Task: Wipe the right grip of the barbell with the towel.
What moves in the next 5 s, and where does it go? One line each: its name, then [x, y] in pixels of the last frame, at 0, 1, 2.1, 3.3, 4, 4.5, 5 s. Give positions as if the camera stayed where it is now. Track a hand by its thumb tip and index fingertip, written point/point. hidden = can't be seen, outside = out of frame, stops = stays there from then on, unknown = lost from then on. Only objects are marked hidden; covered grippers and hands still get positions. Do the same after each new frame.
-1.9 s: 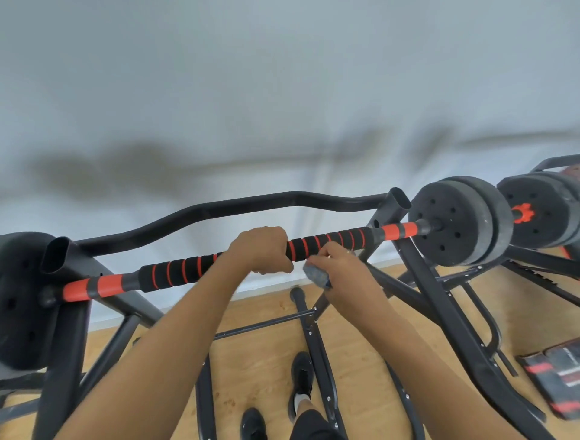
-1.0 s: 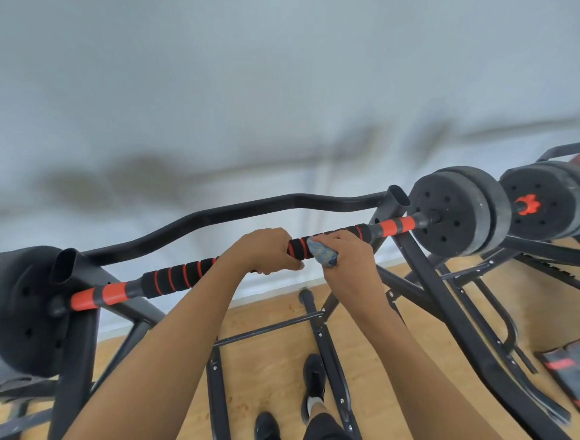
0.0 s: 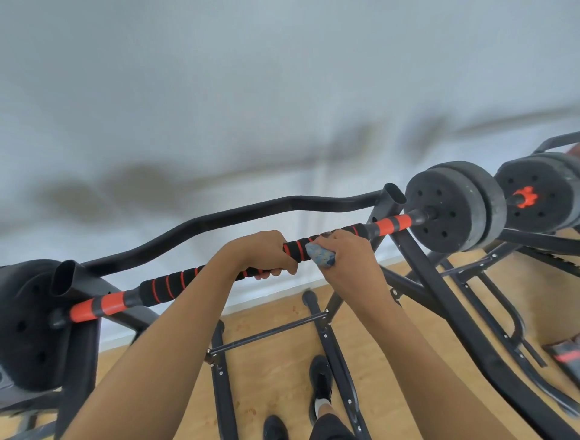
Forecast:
blue and gray striped towel: [322, 255] [315, 243] [305, 242] [349, 244] [352, 227] [362, 249] [385, 271]
barbell with black and red grip: [258, 260] [255, 263] [249, 264] [271, 260] stops
left hand: [292, 269]/[284, 264] [290, 267]/[284, 262] [288, 267]/[280, 267] [323, 221]/[324, 219] [348, 207]/[328, 200] [347, 249]/[342, 244] [361, 261]/[362, 258]
right hand: [319, 256]/[317, 245] [314, 243]/[314, 246] [297, 237]/[307, 243] [345, 197]/[331, 222] [371, 222]/[369, 218] [380, 234]/[376, 227] [370, 273]/[369, 265]

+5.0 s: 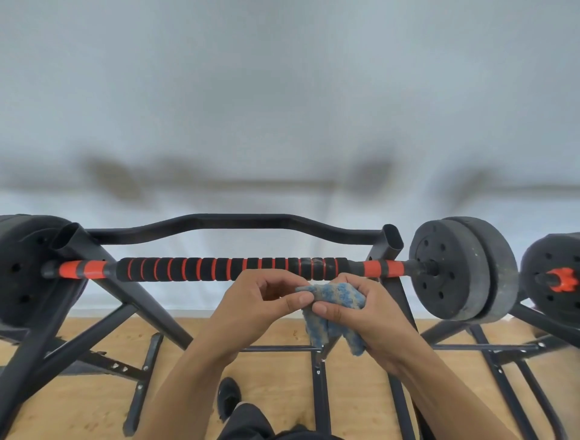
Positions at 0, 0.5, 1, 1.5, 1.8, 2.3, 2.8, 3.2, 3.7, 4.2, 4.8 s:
blue and gray striped towel: [333, 311] [324, 281] [305, 253] [304, 247] [311, 271] [307, 266] [301, 253] [311, 288] [315, 257] [324, 287] [320, 259]
left hand: [309, 293]/[313, 290] [290, 278]/[298, 266] [279, 269]/[270, 264] [278, 269]/[269, 263] [278, 269]/[270, 261] [276, 269]/[269, 262] [277, 268]/[268, 263] [275, 280]/[271, 269] [286, 266]/[279, 263] [283, 282]/[277, 275] [285, 282]/[281, 278]
right hand: [314, 308]/[325, 300] [301, 283]/[299, 282] [298, 254]/[305, 263] [295, 250]/[294, 254] [304, 278]/[299, 268] [297, 268]/[298, 263] [297, 254]/[302, 261] [304, 286]/[299, 286] [314, 259]/[315, 268] [316, 285]/[308, 277] [311, 261]/[304, 257]

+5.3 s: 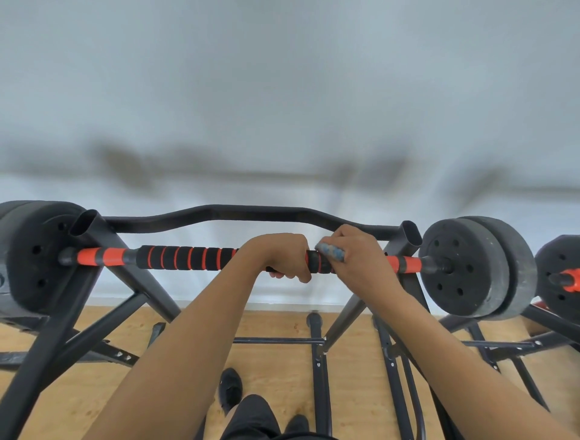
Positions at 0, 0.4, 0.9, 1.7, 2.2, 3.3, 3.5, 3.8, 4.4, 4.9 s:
blue and gray striped towel: [332, 251] [337, 249] [333, 282] [327, 242] [332, 297] [325, 263] [331, 272] [361, 249] [334, 273] [331, 258]
left hand: [303, 275]/[300, 270] [306, 273]/[299, 270] [312, 273]/[294, 265] [301, 280]/[294, 269] [295, 278]/[294, 271] [296, 278]/[295, 269] [297, 279]/[297, 270] [297, 278]/[296, 268] [298, 282]/[299, 269] [293, 281]/[292, 273]
right hand: [327, 251]/[318, 252] [333, 250]/[322, 245] [334, 288]/[318, 266] [335, 247]/[322, 232] [334, 302]/[318, 278] [328, 267]/[318, 255] [345, 296]/[324, 264] [361, 243]/[355, 233] [347, 297]/[330, 257] [335, 260]/[327, 260]

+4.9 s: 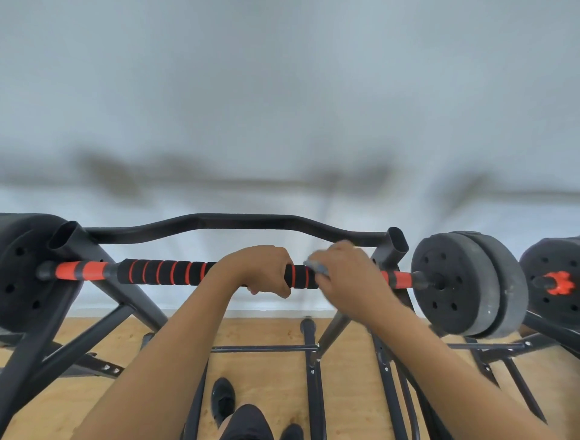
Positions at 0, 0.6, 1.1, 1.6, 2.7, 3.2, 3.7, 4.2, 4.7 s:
blue and gray striped towel: [317, 267] [340, 257] [322, 271] [361, 251] [337, 251] [329, 266] [338, 275] [326, 265] [335, 268]
left hand: [281, 290]/[279, 282] [301, 289]/[294, 270] [295, 273]/[285, 276] [291, 291]/[287, 281] [310, 294]/[295, 279] [301, 291]/[294, 277] [307, 293]/[297, 283] [313, 277]/[300, 268] [317, 286]/[304, 270]
right hand: [322, 268]/[313, 268] [346, 261]/[334, 240] [328, 292]/[313, 262] [365, 251]/[343, 242] [345, 247]/[340, 257] [337, 291]/[319, 260] [345, 288]/[329, 263] [340, 301]/[325, 258] [343, 279]/[331, 248]

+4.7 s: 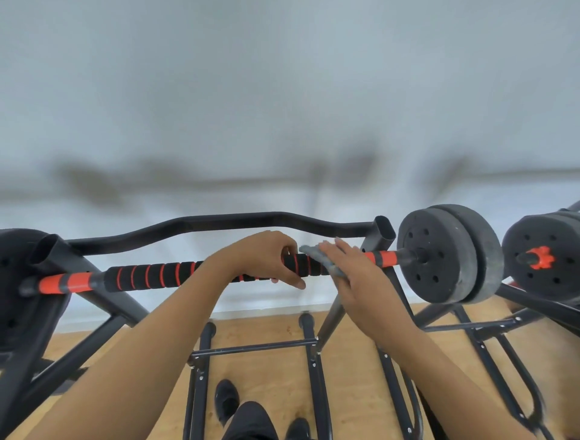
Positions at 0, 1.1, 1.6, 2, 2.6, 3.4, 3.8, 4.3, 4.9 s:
blue and gray striped towel: [324, 260] [331, 269] [311, 254] [331, 268] [312, 257] [327, 255] [334, 281] [324, 262] [319, 250]
left hand: [308, 280]/[294, 265] [300, 270]/[287, 253] [296, 264]/[289, 262] [297, 269]/[287, 266] [296, 267]/[288, 264] [297, 269]/[287, 262] [297, 271]/[288, 261] [299, 277]/[290, 269] [300, 271]/[287, 264]
right hand: [332, 271]/[319, 240] [345, 283]/[328, 259] [324, 259]/[310, 255] [334, 304]/[310, 274] [332, 268]/[315, 259] [330, 259]/[320, 248] [338, 290]/[322, 266] [327, 266]/[319, 254] [323, 253]/[321, 261]

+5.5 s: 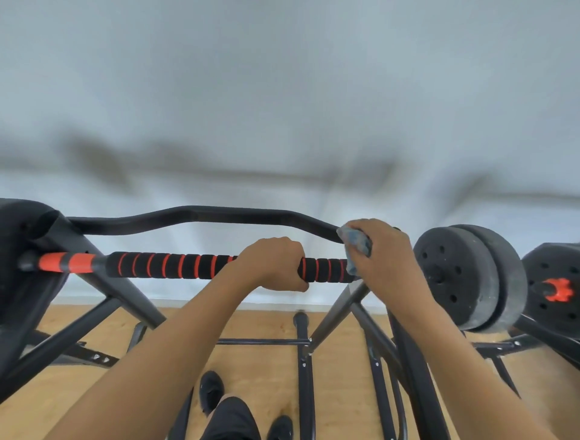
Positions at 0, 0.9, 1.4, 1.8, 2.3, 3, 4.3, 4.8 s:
blue and gray striped towel: [354, 243] [331, 270] [348, 288] [328, 273] [365, 286] [335, 270] [340, 272] [360, 254]
left hand: [303, 283]/[295, 270] [308, 274]/[295, 266] [305, 286]/[302, 276] [315, 270]/[296, 265] [310, 280]/[295, 269] [311, 288]/[296, 279] [320, 270]/[304, 264] [322, 285]/[310, 272]
right hand: [351, 239]/[345, 236] [335, 274]/[320, 257] [352, 300]/[332, 275] [333, 279]/[314, 255] [367, 283]/[358, 269] [333, 278]/[327, 256] [335, 274]/[331, 261] [356, 255]/[348, 247]

